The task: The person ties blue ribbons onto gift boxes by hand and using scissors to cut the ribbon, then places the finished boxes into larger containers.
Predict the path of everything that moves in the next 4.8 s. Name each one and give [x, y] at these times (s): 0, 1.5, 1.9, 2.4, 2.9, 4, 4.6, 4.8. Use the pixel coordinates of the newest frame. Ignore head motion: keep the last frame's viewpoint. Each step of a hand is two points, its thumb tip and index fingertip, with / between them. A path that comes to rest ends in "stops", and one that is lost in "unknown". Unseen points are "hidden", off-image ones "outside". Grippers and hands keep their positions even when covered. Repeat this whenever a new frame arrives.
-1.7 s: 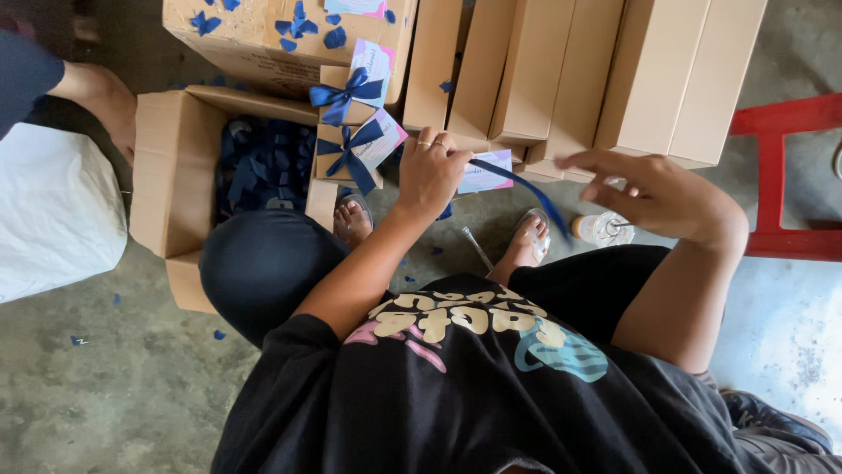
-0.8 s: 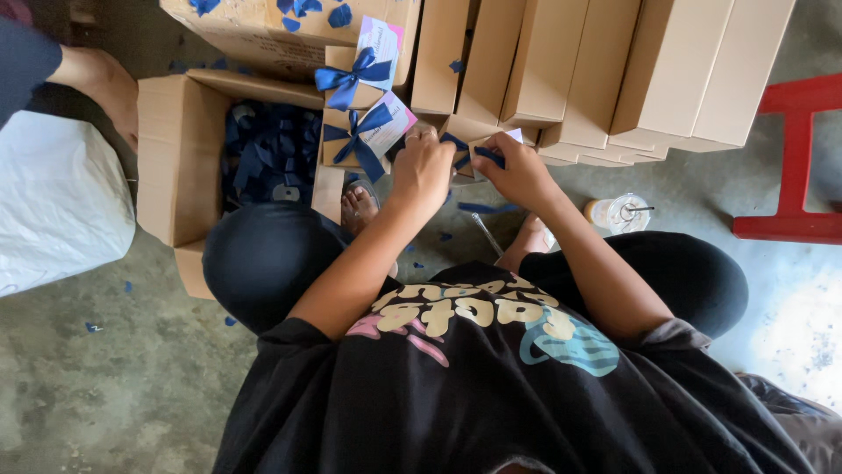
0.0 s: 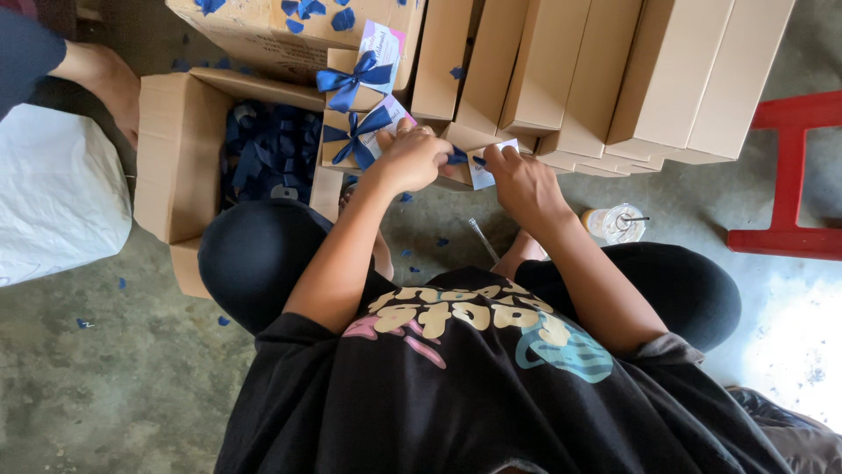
blue satin bow ribbon: [459, 157] [473, 137] [473, 144] [469, 147] [463, 149] [471, 150] [475, 145] [479, 147]
left hand: [441, 158]/[448, 167] [469, 141]/[471, 128] [468, 148]/[472, 131] [477, 148]/[474, 145] [465, 151]/[469, 145] [473, 153]/[477, 149] [471, 152]/[472, 156] [466, 146]/[455, 153]
right hand: [493, 168]/[496, 163] [479, 140]/[474, 131] [475, 156]/[472, 126] [477, 148]/[479, 142] [471, 158]/[466, 162] [470, 161]/[476, 166] [480, 148]/[484, 141] [481, 144]/[482, 142]

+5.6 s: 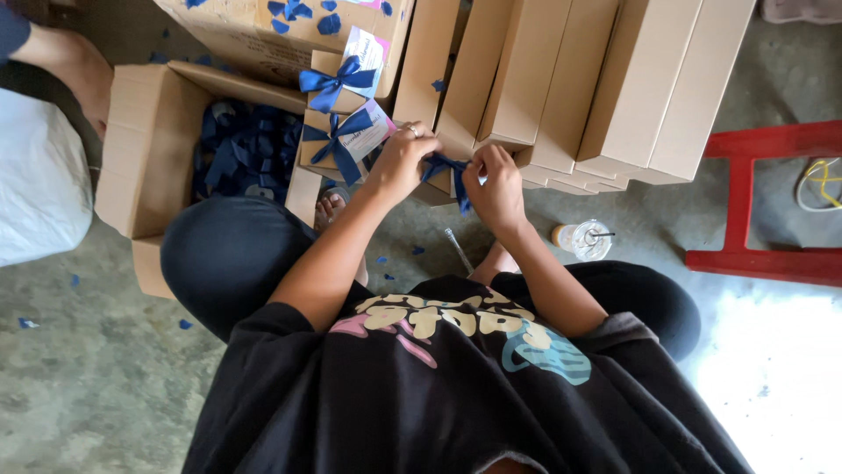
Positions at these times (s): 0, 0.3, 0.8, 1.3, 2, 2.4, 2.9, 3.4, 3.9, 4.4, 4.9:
tall cardboard gift box: [437, 188] [437, 188] [437, 188] [437, 188] [437, 188] [437, 188] [437, 188] [437, 188] [417, 190] [334, 221] [323, 205]
blue satin bow ribbon: [450, 169] [450, 170] [449, 174] [441, 179] [447, 178] [459, 174] [456, 172] [455, 170] [421, 199] [352, 226] [328, 203]
pink and blue gift tag: [463, 141] [463, 141] [454, 186] [449, 209] hidden hidden hidden [477, 176] [436, 198] [366, 222] hidden
left hand: [425, 151]/[442, 150] [440, 153]/[441, 150] [461, 163]/[447, 159] [446, 145]/[440, 153] [422, 189]/[441, 158] [422, 193]/[444, 173] [442, 181]/[444, 166] [416, 175]/[460, 132] [406, 173]/[408, 138] [308, 83]/[271, 65] [333, 104]/[301, 87]
right hand: [474, 163]/[476, 163] [469, 174]/[463, 162] [460, 174]/[462, 172] [463, 188]/[464, 190] [459, 175]/[451, 172] [477, 178]/[456, 182] [475, 161]/[465, 151] [477, 193]/[471, 135] [434, 228]/[434, 165] [361, 247]/[354, 186] [345, 229]/[331, 163]

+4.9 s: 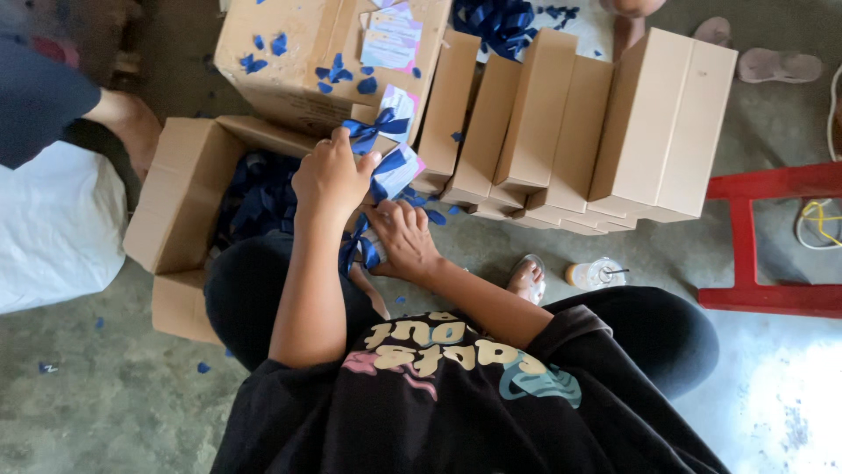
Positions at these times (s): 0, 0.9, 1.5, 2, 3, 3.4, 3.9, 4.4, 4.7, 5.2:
tall cardboard gift box: [362, 244] [531, 209] [531, 209] [461, 244] [495, 229] [485, 228] [480, 236] [473, 237] stops
blue satin bow ribbon: [358, 245] [463, 240] [463, 240] [432, 248] [484, 226] [481, 224] [488, 223] [492, 216] [493, 213] [477, 216]
pink and blue gift tag: hidden hidden hidden hidden [505, 194] [496, 205] [491, 197] [485, 193] stops
left hand: [373, 155]/[345, 141] [427, 191]/[385, 119] [505, 226]/[514, 198] [482, 274]/[498, 243] [485, 259]/[479, 196] [474, 255]/[494, 188] [471, 241]/[486, 218] [476, 241]/[490, 234] [483, 236]/[490, 231] [478, 222]/[486, 217]
right hand: [374, 269]/[365, 207] [508, 284]/[505, 229] [541, 238]/[554, 176] [546, 266]/[550, 205] [509, 255]/[494, 200] [521, 227]/[511, 190] [504, 222]/[503, 213] [514, 217]/[509, 211] [512, 212]/[508, 199] [487, 235]/[498, 223]

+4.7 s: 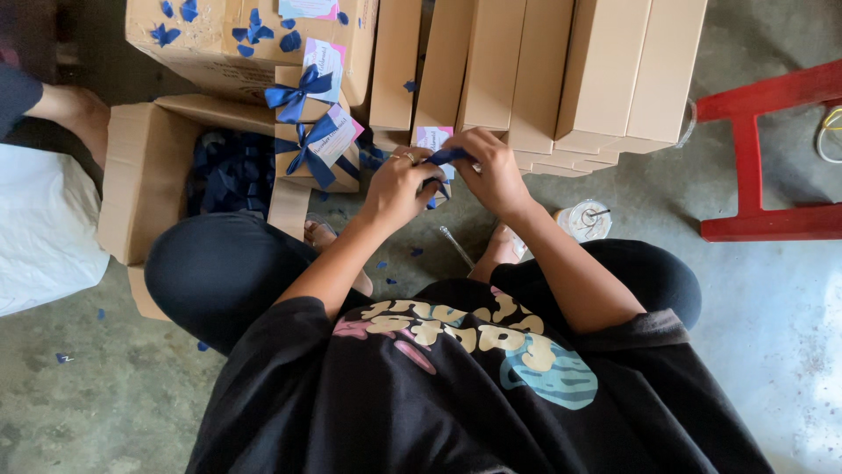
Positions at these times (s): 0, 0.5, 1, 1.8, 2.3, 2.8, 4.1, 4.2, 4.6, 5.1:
blue satin bow ribbon: [442, 159] [426, 165] [425, 161] [427, 166] [426, 164] [426, 160] [432, 164] stops
left hand: [434, 186]/[439, 180] [426, 172]/[432, 165] [420, 165]/[395, 119] [425, 162]/[412, 166] [424, 159]/[414, 167] [426, 154]/[416, 166] [428, 167]/[420, 171] [430, 167]/[419, 173] [432, 165]/[422, 160] [431, 166]/[429, 159]
right hand: [457, 156]/[448, 142] [436, 185]/[446, 170] [441, 173]/[433, 165] [439, 167]/[436, 160] [437, 168]/[438, 163] [433, 168]/[432, 162] [440, 164]/[444, 173] [441, 163]/[444, 172] [442, 163]/[447, 166] [441, 162]/[444, 160]

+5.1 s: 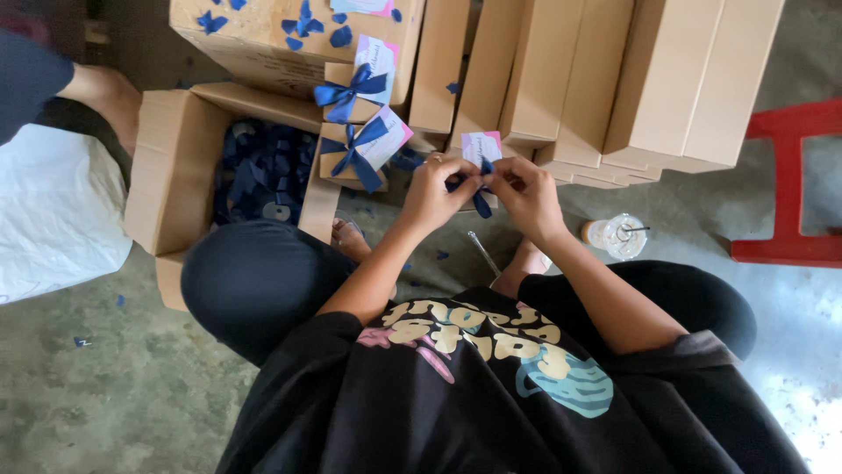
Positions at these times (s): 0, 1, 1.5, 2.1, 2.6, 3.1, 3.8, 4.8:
tall cardboard gift box: [470, 195] [446, 180] [440, 169] [484, 183] [474, 187] [475, 185] [484, 184] [109, 226]
blue satin bow ribbon: [482, 178] [481, 185] [481, 189] [487, 169] [486, 182] [481, 186] [489, 181] outside
black scissors: hidden hidden hidden [574, 208] [509, 222] [508, 221] outside outside
left hand: [479, 179]/[479, 173] [481, 211]/[468, 218] [471, 190]/[470, 195] [488, 168]/[488, 168] [486, 177]/[481, 177] [485, 185]/[479, 185] [471, 214]/[476, 136] [39, 326]/outside

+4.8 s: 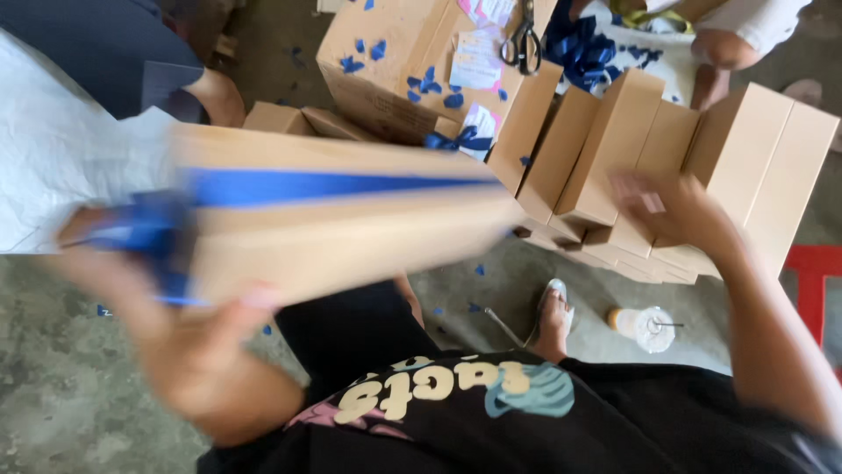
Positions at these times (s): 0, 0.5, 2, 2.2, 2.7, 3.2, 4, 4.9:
tall cardboard gift box: [335, 217] [217, 25] [310, 64] stops
blue satin bow ribbon: [151, 230] outside [294, 11] stops
plain tall cardboard box: [737, 165] [737, 165] [708, 195] [717, 200] [727, 225] [484, 278] [490, 264] [530, 264]
left hand: [275, 281]/[83, 216] [219, 18]/outside [487, 366]/[500, 337] [446, 336]/[453, 317] [442, 290]/[439, 288] [278, 163]/[277, 168] [288, 189]/[289, 179] [348, 86]/[350, 70]
right hand: [623, 202]/[617, 184] [580, 341]/[576, 314] [650, 235]/[726, 260] [665, 234]/[730, 254] [739, 268]/[787, 243] [497, 312]/[498, 256] [499, 304]/[503, 245] [517, 256]/[536, 194]

